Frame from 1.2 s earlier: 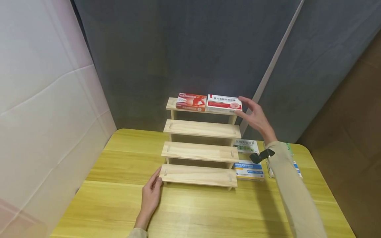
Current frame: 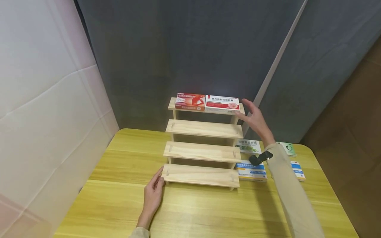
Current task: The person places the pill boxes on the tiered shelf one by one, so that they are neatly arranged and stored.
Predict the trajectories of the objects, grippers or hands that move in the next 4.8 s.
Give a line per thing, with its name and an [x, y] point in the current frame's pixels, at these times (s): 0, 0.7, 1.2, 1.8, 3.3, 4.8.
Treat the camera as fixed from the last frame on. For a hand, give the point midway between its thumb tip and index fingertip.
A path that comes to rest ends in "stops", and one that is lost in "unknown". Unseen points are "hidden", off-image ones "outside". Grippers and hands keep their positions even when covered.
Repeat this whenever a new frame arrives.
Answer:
right hand: [230, 106] [241, 115] [245, 124] [246, 132] [245, 162] [249, 178]

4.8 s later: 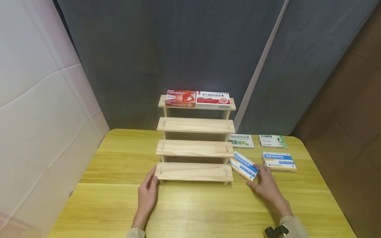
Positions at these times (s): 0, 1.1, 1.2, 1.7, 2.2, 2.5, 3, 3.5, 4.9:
blue, white and yellow pill box: [244, 166] [249, 165] [250, 164] [253, 161] [254, 155] [255, 152] [255, 145] [253, 143] [230, 137]
right hand: [242, 173] [251, 171] [252, 171] [255, 169] [257, 163] [258, 162] [258, 157] [253, 156] [235, 149]

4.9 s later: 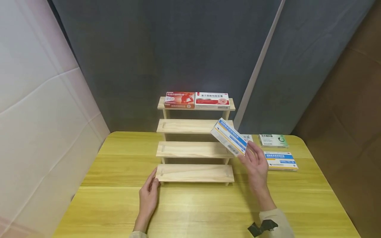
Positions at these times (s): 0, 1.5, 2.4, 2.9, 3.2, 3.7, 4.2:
blue, white and yellow pill box: [229, 138] [208, 135] [202, 129] [196, 129] [193, 127] [190, 125] [187, 125]
right hand: [235, 149] [217, 140] [207, 134] [201, 131] [199, 129] [196, 125] [194, 123]

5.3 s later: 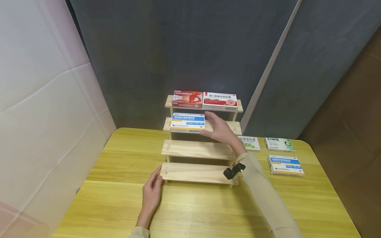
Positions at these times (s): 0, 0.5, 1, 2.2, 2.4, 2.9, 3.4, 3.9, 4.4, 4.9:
right hand: [194, 122] [197, 124] [206, 129] [235, 134] [240, 136] [250, 141] [259, 148] [267, 152] [271, 159] [272, 164]

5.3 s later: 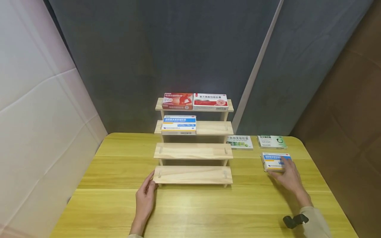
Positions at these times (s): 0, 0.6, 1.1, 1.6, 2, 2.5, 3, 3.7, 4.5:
blue, white and yellow pill box: [277, 163] [276, 163] [276, 165] [275, 166] [274, 165] [273, 167] [272, 168] [274, 168] [278, 170]
right hand: [266, 165] [267, 169] [269, 172] [267, 173] [267, 173] [268, 176] [268, 178] [275, 176] [279, 178]

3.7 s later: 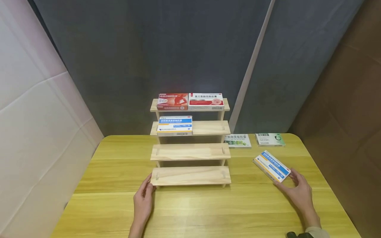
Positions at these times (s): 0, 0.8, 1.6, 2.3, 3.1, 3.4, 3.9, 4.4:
blue, white and yellow pill box: [272, 167] [277, 168] [277, 166] [271, 165] [263, 160] [259, 159] [256, 155] [251, 147]
right hand: [274, 174] [278, 176] [278, 176] [273, 175] [267, 171] [264, 170] [261, 165] [256, 157]

